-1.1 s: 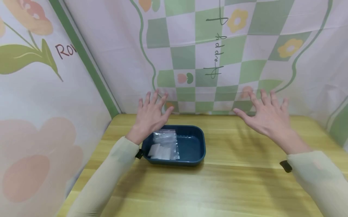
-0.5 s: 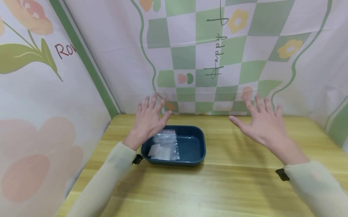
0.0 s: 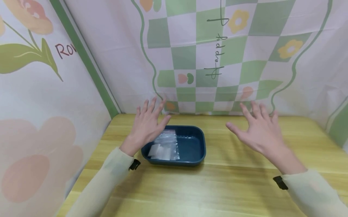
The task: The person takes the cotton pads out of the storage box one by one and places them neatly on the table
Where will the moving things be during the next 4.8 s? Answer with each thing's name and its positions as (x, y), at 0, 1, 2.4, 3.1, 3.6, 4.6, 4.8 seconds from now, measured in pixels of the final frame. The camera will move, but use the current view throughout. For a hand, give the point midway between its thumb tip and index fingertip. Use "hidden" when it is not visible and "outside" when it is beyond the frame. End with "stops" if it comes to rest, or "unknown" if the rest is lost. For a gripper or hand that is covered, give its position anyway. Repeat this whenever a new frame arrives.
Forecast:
dark blue storage box: (174, 145) (174, 145) (174, 145) (174, 145) (178, 145) (186, 145) (186, 145)
left hand: (175, 108) (173, 120) (158, 143) (156, 149) (160, 148) (167, 148) (167, 148)
right hand: (242, 113) (242, 125) (240, 147) (237, 149) (231, 147) (200, 136) (198, 137)

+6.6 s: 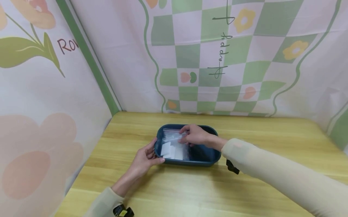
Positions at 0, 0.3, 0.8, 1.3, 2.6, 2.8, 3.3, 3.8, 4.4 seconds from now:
cotton pad in clear zip bag: (175, 142) (175, 142) (174, 140) (175, 139) (234, 122) (236, 128) (236, 135) stops
right hand: (186, 137) (182, 137) (183, 140) (184, 138) (240, 119) (245, 125) (249, 135) stops

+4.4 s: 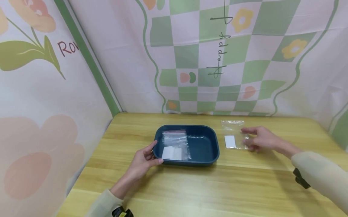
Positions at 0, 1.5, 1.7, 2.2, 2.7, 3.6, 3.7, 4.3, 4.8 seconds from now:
right hand: (249, 136) (249, 131) (243, 125) (219, 120) (199, 133) (188, 144) (187, 143) (179, 143) (182, 141)

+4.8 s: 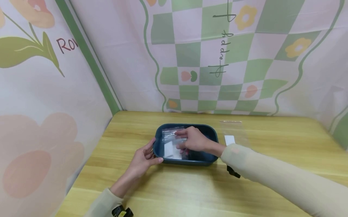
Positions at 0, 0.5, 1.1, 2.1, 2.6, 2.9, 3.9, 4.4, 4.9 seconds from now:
cotton pad in clear zip bag: (175, 142) (188, 133) (238, 123) (254, 134) stops
right hand: (182, 140) (197, 131) (248, 119) (268, 133) (269, 137) (270, 136) (239, 145) (237, 141) (209, 127)

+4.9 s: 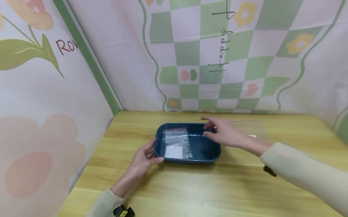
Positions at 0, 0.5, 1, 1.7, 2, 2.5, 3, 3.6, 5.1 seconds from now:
cotton pad in clear zip bag: (177, 143) (177, 143) (177, 143) (175, 143) (174, 143) (180, 140) (211, 123) (268, 120) (278, 136)
right hand: (210, 126) (193, 136) (190, 139) (182, 140) (181, 141) (189, 135) (220, 120) (278, 112) (291, 132)

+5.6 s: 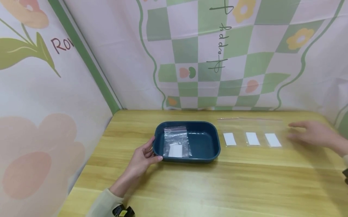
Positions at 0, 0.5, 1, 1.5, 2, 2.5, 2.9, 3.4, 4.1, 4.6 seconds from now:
cotton pad in clear zip bag: (177, 142) (177, 142) (177, 142) (177, 142) (177, 142) (174, 143) (174, 142) (180, 133) (222, 139) (236, 163)
right hand: (294, 128) (231, 120) (196, 133) (195, 136) (193, 136) (183, 136) (180, 141) (186, 132) (233, 138) (251, 160)

